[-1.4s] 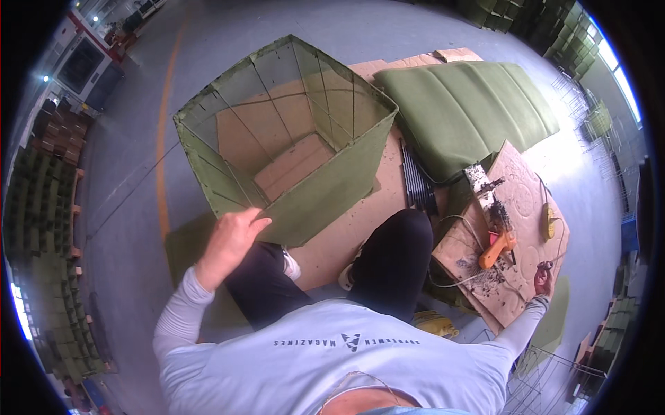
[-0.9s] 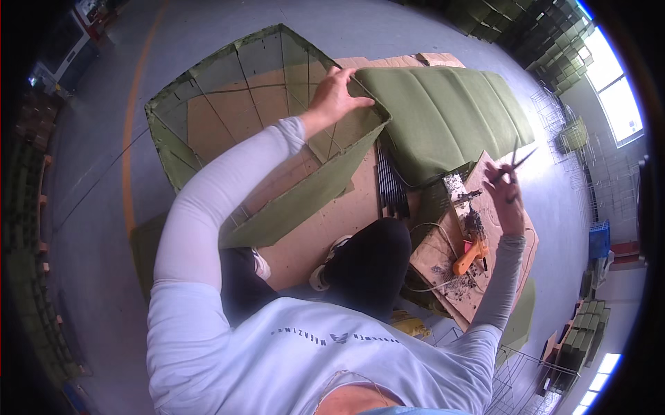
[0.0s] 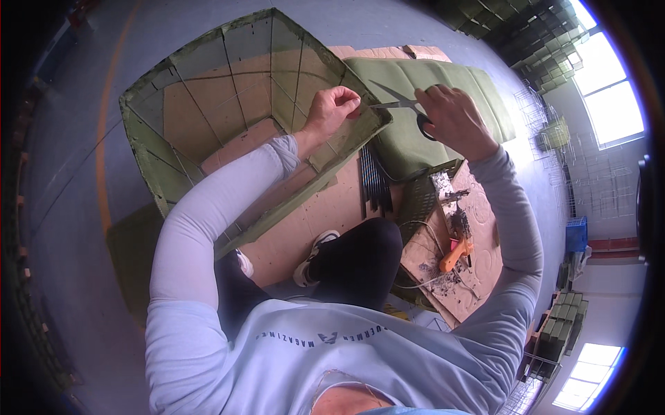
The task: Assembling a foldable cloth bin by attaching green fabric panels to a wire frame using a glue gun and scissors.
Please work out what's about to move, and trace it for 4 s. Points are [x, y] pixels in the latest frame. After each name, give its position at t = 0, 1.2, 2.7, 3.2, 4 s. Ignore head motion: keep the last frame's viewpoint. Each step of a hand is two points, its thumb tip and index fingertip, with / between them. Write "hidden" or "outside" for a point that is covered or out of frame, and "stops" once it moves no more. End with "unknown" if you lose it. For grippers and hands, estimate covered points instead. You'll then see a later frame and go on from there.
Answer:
black-handled scissors: [412, 105] [436, 101] [176, 78] [144, 92] [230, 63]
left hand: [357, 100]/[358, 101] [215, 66]/[219, 65] [119, 89]/[122, 85] [104, 79]/[111, 78] [165, 131]/[167, 127]
right hand: [425, 115]/[424, 100] [432, 128]/[441, 98] [162, 91]/[182, 94] [147, 116]/[166, 92] [212, 76]/[241, 73]

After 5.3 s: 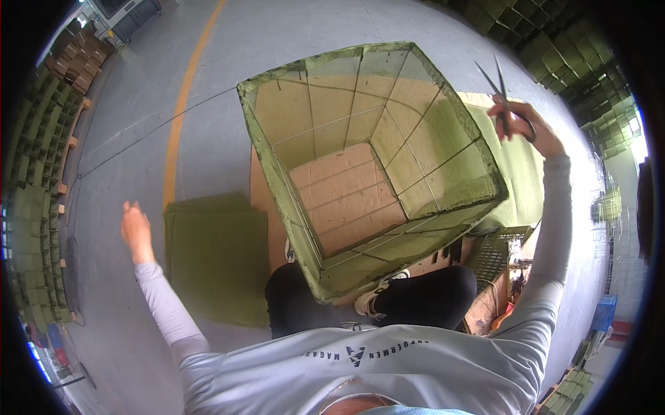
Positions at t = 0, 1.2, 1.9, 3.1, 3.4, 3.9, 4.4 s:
black-handled scissors: [504, 101] [539, 246] [440, 78] [445, 76] [446, 75] [450, 80] [445, 79]
left hand: [143, 212]/[137, 204] [407, 76]/[404, 78] [410, 80]/[410, 82] [411, 81]/[410, 81] [413, 84]/[412, 84] [415, 86]/[415, 86] [420, 95]/[420, 98]
right hand: [508, 114]/[492, 116] [541, 253]/[527, 242] [430, 59]/[438, 89] [433, 62]/[449, 92] [435, 69]/[453, 96] stops

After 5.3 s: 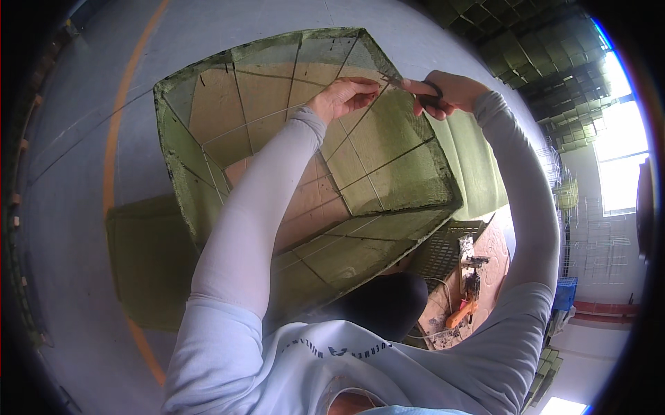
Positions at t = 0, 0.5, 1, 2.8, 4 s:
black-handled scissors: [412, 88] [410, 85] [438, 132] [492, 322] [478, 326]
left hand: [375, 86]/[378, 84] [380, 88]/[382, 85] [373, 103]/[376, 100] [111, 217]/[114, 218] [103, 66]/[112, 63]
right hand: [402, 83]/[425, 115] [394, 80]/[421, 106] [432, 116]/[441, 159] [487, 323]/[488, 325] [476, 326]/[484, 327]

